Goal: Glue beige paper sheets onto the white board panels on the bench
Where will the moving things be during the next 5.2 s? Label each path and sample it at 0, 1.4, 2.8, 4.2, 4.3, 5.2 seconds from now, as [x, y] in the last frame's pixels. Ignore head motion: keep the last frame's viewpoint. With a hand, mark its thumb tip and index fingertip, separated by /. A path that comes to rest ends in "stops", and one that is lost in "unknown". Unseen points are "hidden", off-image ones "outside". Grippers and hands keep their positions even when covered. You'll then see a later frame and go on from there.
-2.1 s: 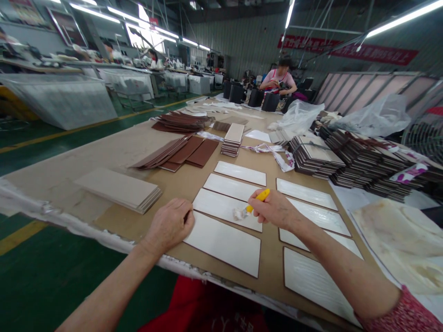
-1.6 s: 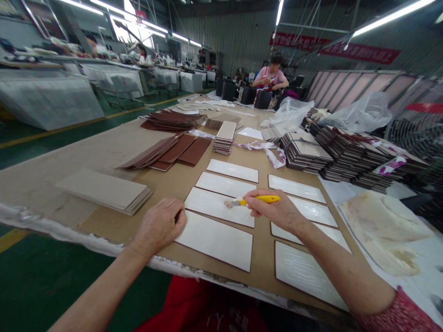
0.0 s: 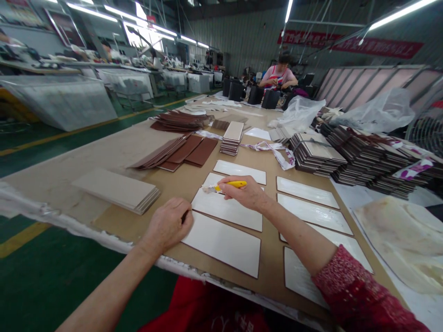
yellow-handled glue brush: [226, 186] [263, 201] [224, 205] [226, 224] [233, 227] [292, 246]
left hand: [188, 212]/[190, 213] [189, 212]/[190, 213] [173, 232]/[179, 233] [182, 240]/[178, 236] [183, 241]/[178, 236] [184, 245]/[177, 236]
right hand: [222, 186]/[218, 189] [261, 194]/[262, 202] [220, 201]/[218, 203] [222, 225]/[220, 226] [230, 228]/[228, 231] [284, 242]/[284, 249]

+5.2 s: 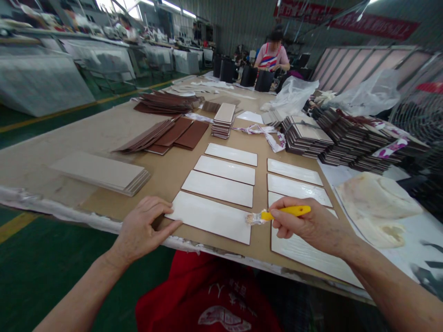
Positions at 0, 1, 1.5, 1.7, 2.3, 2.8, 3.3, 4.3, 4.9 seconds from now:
yellow-handled glue brush: [278, 214] [200, 201] [217, 207] [242, 214] [264, 224] [207, 199] [250, 195] [202, 194] [214, 199]
left hand: [178, 221]/[171, 214] [164, 219]/[166, 209] stops
right hand: [271, 211]/[271, 218] [189, 200]/[193, 207] [212, 205]/[216, 213] [235, 211]/[239, 221] [254, 223]/[259, 235] [198, 198]/[200, 205] [241, 193]/[247, 205] [195, 188]/[199, 196] [208, 194]/[213, 203]

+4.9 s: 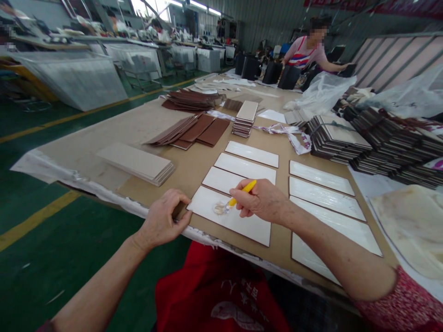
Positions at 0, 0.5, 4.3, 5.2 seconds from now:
yellow-handled glue brush: [237, 197] [290, 221] hidden hidden
beige paper sheet: [134, 160] [134, 160] [200, 179] [262, 185]
left hand: [189, 212]/[189, 204] [189, 211]/[189, 205] [197, 194]/[212, 169] [212, 196]/[220, 169]
right hand: [232, 192]/[236, 202] [286, 215]/[287, 228] unknown

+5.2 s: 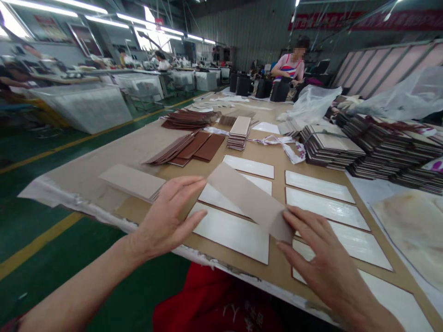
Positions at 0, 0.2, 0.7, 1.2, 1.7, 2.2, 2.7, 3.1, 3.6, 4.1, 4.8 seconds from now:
beige paper sheet: [249, 201] [252, 207] [232, 227] [228, 225] [228, 225] [227, 225] [225, 226] [225, 228] [223, 228] stops
left hand: [203, 215]/[209, 187] [178, 209]/[184, 193] [179, 213]/[185, 199] [189, 221]/[187, 199] [188, 221]/[187, 199] [188, 221]/[189, 200] [188, 220]/[190, 206] [188, 220]/[193, 209] [189, 226]/[194, 215] [193, 234]/[196, 214] [193, 234]/[194, 215]
right hand: [283, 241]/[281, 214] [286, 243]/[281, 216] [266, 248]/[256, 220] [266, 251]/[256, 223] [264, 250]/[254, 223] [262, 250]/[253, 224] [262, 249]/[251, 227] [262, 249]/[252, 227] [260, 253]/[249, 229] [259, 256]/[251, 233] [260, 258]/[252, 236]

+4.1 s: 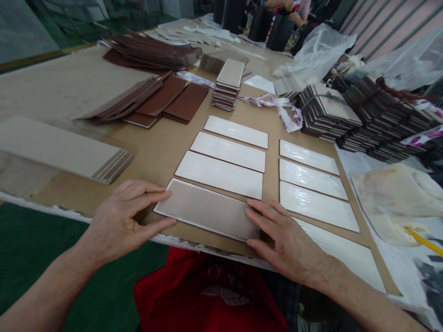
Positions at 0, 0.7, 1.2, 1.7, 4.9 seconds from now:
beige paper sheet: [209, 209] [207, 211] [207, 210] [210, 211] [230, 64]
white board panel: [208, 211] [208, 211] [208, 211] [208, 211] [228, 61]
left hand: [171, 218]/[173, 195] [172, 218]/[172, 196] [171, 217]/[170, 196] [175, 226]/[181, 200] [171, 179]/[175, 163]
right hand: [253, 237]/[244, 213] [254, 240]/[245, 215] [252, 237]/[244, 215] [236, 250]/[239, 216] [221, 71]/[227, 67]

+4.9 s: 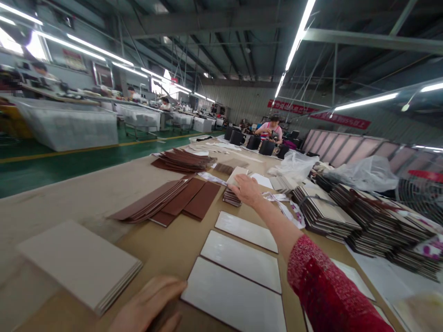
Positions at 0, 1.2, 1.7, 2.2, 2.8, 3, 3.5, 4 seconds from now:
beige paper sheet: [78, 260] [75, 258] [86, 253] [117, 252] [254, 312] [280, 294] outside outside
white board panel: [234, 300] outside stops
left hand: [175, 308]/[186, 283] [93, 317]/[134, 262] [59, 289]/[119, 247] [114, 298]/[153, 242] outside/[233, 286] outside/[181, 282] outside/[187, 285] outside/[185, 286]

